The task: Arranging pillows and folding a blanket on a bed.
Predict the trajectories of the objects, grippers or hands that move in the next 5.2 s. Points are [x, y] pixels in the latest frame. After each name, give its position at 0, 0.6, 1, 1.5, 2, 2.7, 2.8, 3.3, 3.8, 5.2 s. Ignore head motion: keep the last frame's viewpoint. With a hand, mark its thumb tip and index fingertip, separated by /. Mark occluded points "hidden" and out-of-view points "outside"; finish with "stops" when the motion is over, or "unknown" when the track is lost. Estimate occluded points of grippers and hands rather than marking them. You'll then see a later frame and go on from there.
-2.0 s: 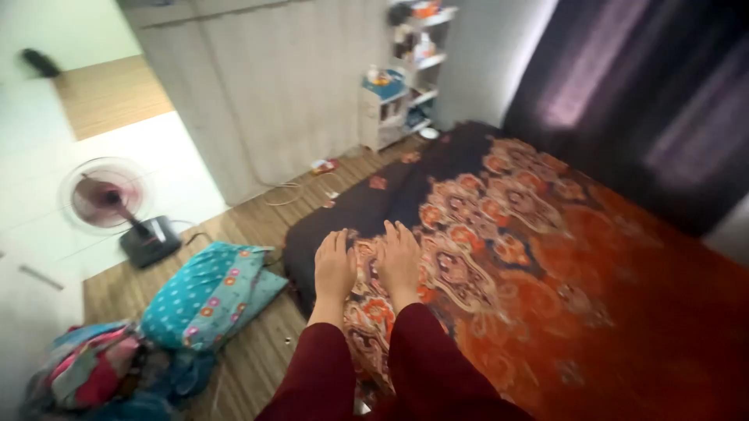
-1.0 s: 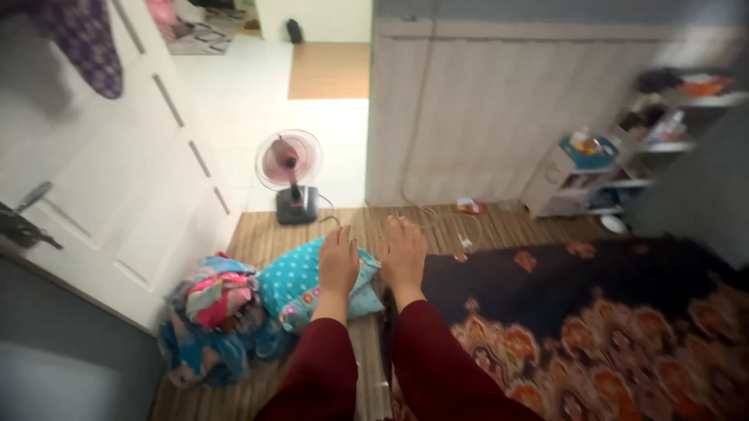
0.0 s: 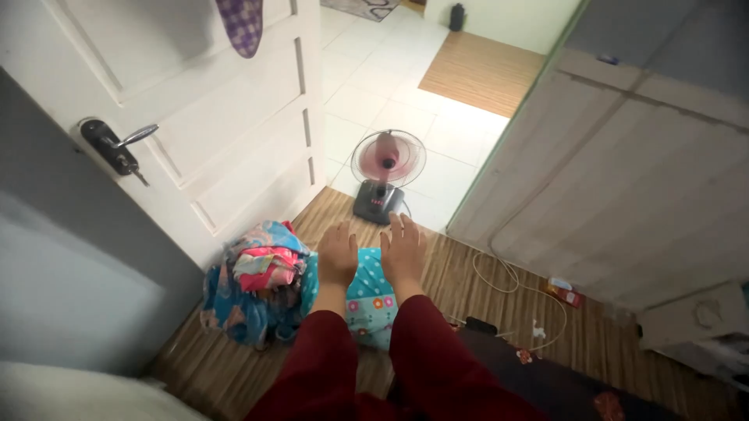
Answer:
teal pillow with white polka dots and flower border: [365, 295] [365, 295] [365, 295] [365, 295] [365, 295] [365, 295] [365, 295] [365, 295] [365, 295] [404, 225]
left hand: [353, 235]/[348, 220] [325, 187]/[323, 175] [326, 174]/[321, 158] [326, 171]/[324, 156] [336, 178]/[333, 164] [347, 211]/[344, 202] [345, 219]/[343, 210] [344, 245]/[342, 236] [342, 255]/[321, 244] [367, 187]/[364, 186]
right hand: [381, 234]/[393, 212] [353, 183]/[364, 165] [348, 171]/[361, 155] [350, 170]/[363, 154] [358, 175]/[370, 161] [366, 211]/[374, 203] [367, 216]/[375, 208] [363, 240]/[369, 233] [366, 252]/[384, 245] [453, 212]/[454, 218]

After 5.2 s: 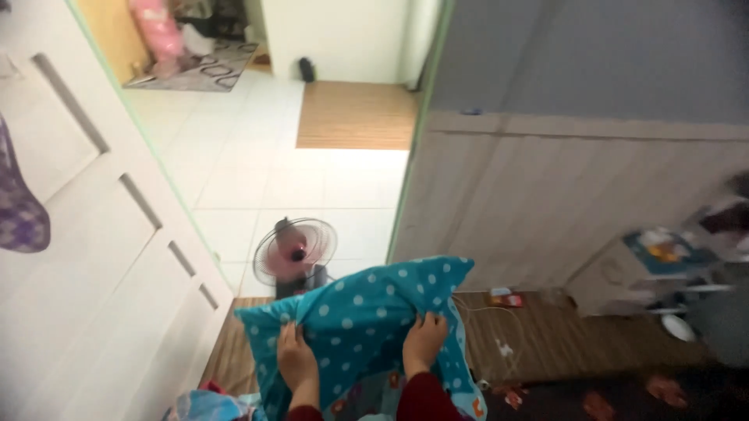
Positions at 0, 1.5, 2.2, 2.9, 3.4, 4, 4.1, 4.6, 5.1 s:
teal pillow with white polka dots and flower border: [360, 339] [548, 377] outside outside outside outside outside outside outside
left hand: [298, 326]/[293, 321] [511, 317]/[508, 304] outside outside outside outside outside outside unknown
right hand: [420, 314]/[422, 319] outside outside outside unknown

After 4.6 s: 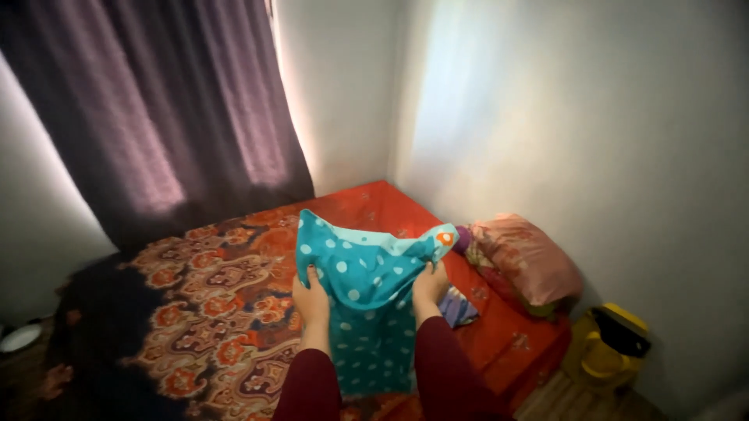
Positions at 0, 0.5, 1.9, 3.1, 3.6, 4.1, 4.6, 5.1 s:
teal pillow with white polka dots and flower border: [372, 304] [407, 287] [483, 240] [518, 171] [527, 155] [536, 160] [542, 154] [540, 154]
left hand: [310, 265]/[307, 267] [350, 250]/[348, 261] [412, 242]/[406, 250] [448, 185]/[443, 192] [462, 171]/[458, 182] [476, 176]/[472, 184] [492, 180]/[476, 178] [504, 227]/[489, 223]
right hand: [429, 261]/[431, 259] [458, 254]/[460, 254] [507, 232]/[507, 231] [515, 169]/[514, 170] [527, 146]/[525, 148] [522, 160]/[521, 161] [512, 171]/[514, 164] [506, 217]/[504, 210]

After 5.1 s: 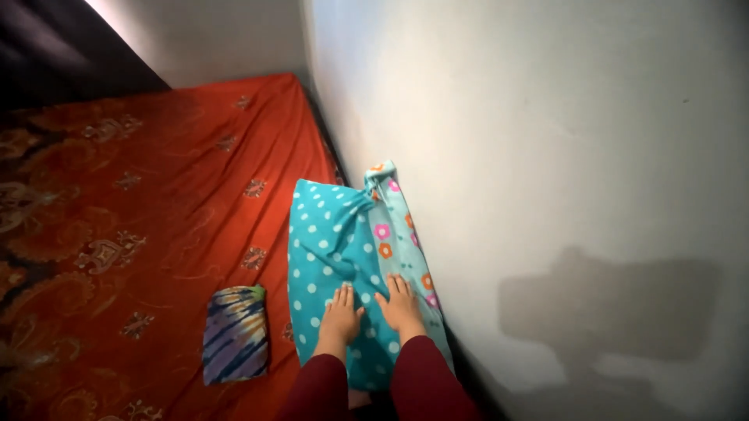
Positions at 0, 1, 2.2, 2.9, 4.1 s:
left hand: [363, 308]/[349, 284] [332, 211]/[318, 188] [150, 249]/[123, 231] [109, 265]/[74, 261] outside
right hand: [375, 293]/[390, 270] [346, 213]/[362, 188] [179, 242]/[183, 204] [138, 248]/[129, 210] outside

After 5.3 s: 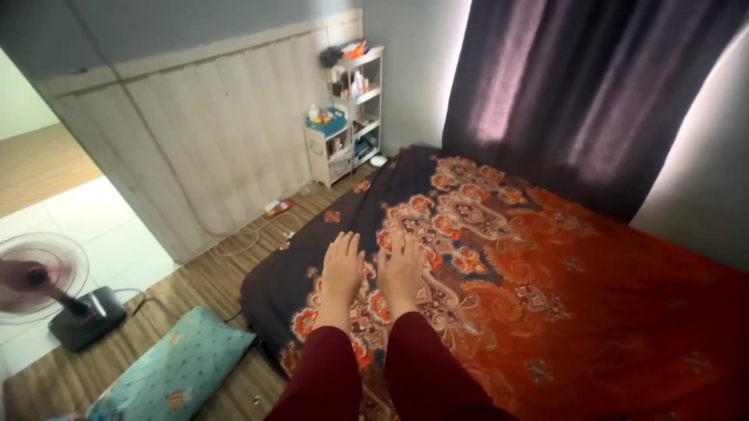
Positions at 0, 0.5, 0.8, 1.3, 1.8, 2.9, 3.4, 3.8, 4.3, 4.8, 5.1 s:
left hand: [363, 252]/[356, 234] [318, 235]/[310, 218] [303, 221]/[293, 205] [262, 225]/[252, 211] [174, 232]/[157, 219] [77, 219]/[54, 211] [66, 213]/[47, 208] [41, 211]/[21, 203] outside outside outside
right hand: [382, 248]/[396, 229] [338, 230]/[349, 208] [318, 214]/[327, 192] [278, 216]/[282, 195] [191, 223]/[192, 201] [91, 213]/[86, 193] [83, 209]/[72, 191] [61, 206]/[49, 188] [12, 197]/[6, 178] [12, 204]/[8, 186] [11, 203]/[9, 185]

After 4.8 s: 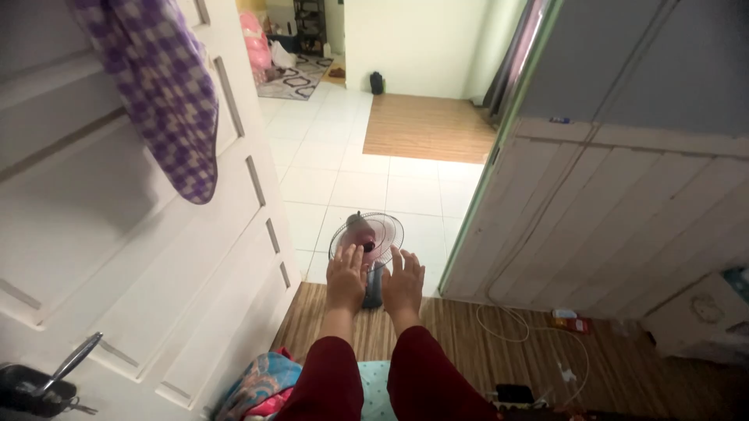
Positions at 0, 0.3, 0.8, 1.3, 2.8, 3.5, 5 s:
left hand: [366, 264]/[360, 245] [365, 257]/[359, 238] [366, 252]/[360, 234] [366, 263]/[360, 249] [366, 329]/[361, 319] [361, 347]/[357, 338] [361, 354]/[357, 361]
right hand: [384, 269]/[394, 245] [382, 259]/[392, 238] [385, 253]/[394, 235] [385, 263]/[394, 248] [380, 325]/[386, 317] [375, 338]/[378, 329] [370, 350]/[377, 358]

